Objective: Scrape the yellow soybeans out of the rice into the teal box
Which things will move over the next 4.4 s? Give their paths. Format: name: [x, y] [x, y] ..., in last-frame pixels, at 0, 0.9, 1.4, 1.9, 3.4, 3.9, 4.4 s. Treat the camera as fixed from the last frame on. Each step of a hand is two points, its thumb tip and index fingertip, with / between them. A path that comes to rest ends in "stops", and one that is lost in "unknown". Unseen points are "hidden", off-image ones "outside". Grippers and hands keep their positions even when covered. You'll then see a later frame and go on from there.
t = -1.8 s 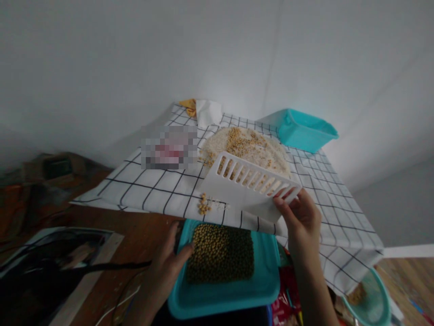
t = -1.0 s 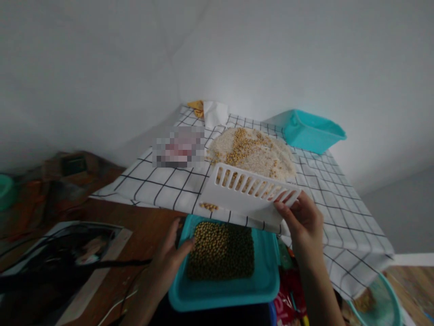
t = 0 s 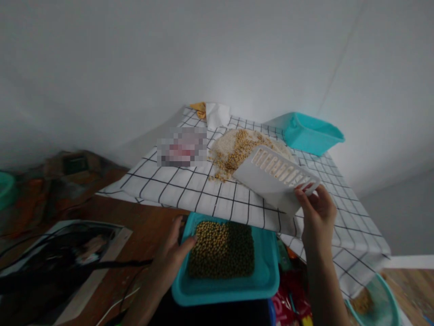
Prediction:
white slotted plastic scraper: [276, 178] [290, 167] [291, 176] [337, 209] [306, 210] [294, 206] [296, 204]
teal box with yellow and green beans: [227, 259] [225, 260] [225, 261] [227, 261] [235, 262] stops
left hand: [194, 229]/[191, 217] [193, 230]/[190, 214] [192, 228]/[182, 216] [193, 231]/[188, 216] [201, 233]/[193, 219] stops
right hand: [297, 191]/[300, 189] [310, 181]/[313, 182] [314, 192]/[317, 195] [357, 233]/[365, 232] [332, 227]/[338, 227] [319, 221]/[324, 221] [322, 219]/[325, 217]

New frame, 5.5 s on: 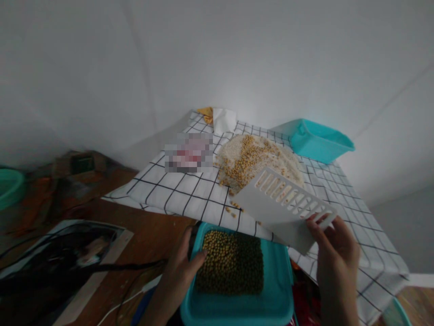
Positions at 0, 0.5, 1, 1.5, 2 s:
white slotted plastic scraper: [283, 207] [279, 209] [278, 211] [282, 218] [283, 201]

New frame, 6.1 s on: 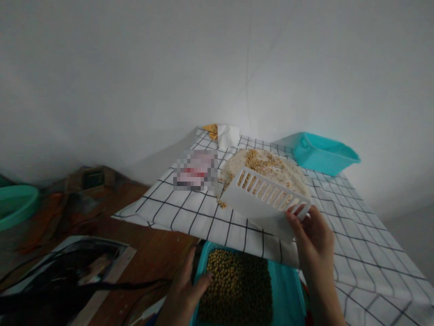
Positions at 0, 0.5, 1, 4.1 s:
white slotted plastic scraper: [264, 202] [259, 203] [252, 214] [311, 221]
teal box with yellow and green beans: [247, 292] [246, 293] [244, 296] [246, 301]
left hand: [202, 266]/[195, 245] [202, 266]/[196, 245] [207, 265]/[205, 240] [209, 265]/[204, 244]
right hand: [287, 215]/[289, 211] [283, 218]/[284, 209] [280, 222]/[280, 217] [344, 236]/[346, 234]

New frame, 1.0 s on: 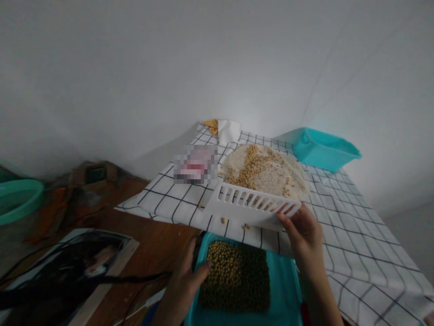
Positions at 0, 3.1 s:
white slotted plastic scraper: [251, 206] [309, 215]
right hand: [278, 215]/[278, 210] [340, 228]/[342, 227]

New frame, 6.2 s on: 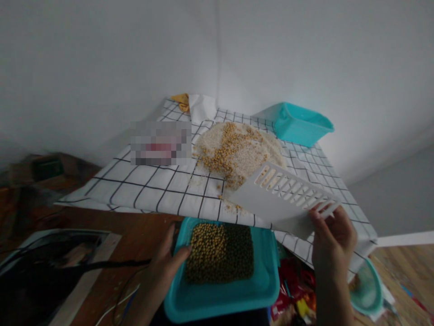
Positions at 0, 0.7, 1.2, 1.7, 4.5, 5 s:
white slotted plastic scraper: [282, 198] [274, 201] [273, 200] [285, 193] [282, 173] [271, 181]
teal box with yellow and green beans: [223, 267] [223, 267] [224, 267] [224, 267] [220, 250] [228, 241]
left hand: [186, 239]/[181, 220] [186, 238]/[179, 221] [186, 239]/[179, 220] [187, 238]/[183, 220] [184, 243]/[187, 229] [197, 234]/[196, 217]
right hand: [313, 210]/[316, 212] [302, 212]/[305, 213] [302, 212]/[305, 212] [312, 207]/[315, 210] [309, 186]/[307, 180] [301, 188]/[298, 183]

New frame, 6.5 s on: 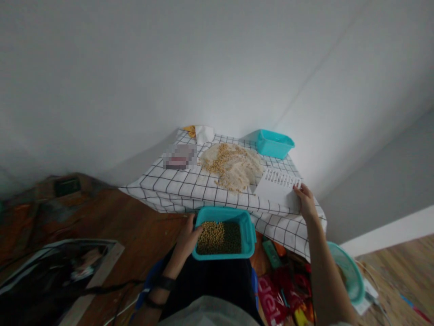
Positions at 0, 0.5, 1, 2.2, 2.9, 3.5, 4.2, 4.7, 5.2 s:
white slotted plastic scraper: [278, 188] [274, 183] [270, 178] [268, 184] [265, 183] [265, 183] [265, 182] [263, 183] [262, 188]
right hand: [293, 187]/[293, 185] [290, 186]/[290, 185] [285, 180]/[285, 179] [282, 182]/[281, 180] [281, 183]/[279, 180] [281, 183]/[279, 181] [281, 183]/[279, 180] [280, 183]/[278, 181] [279, 185]/[277, 183]

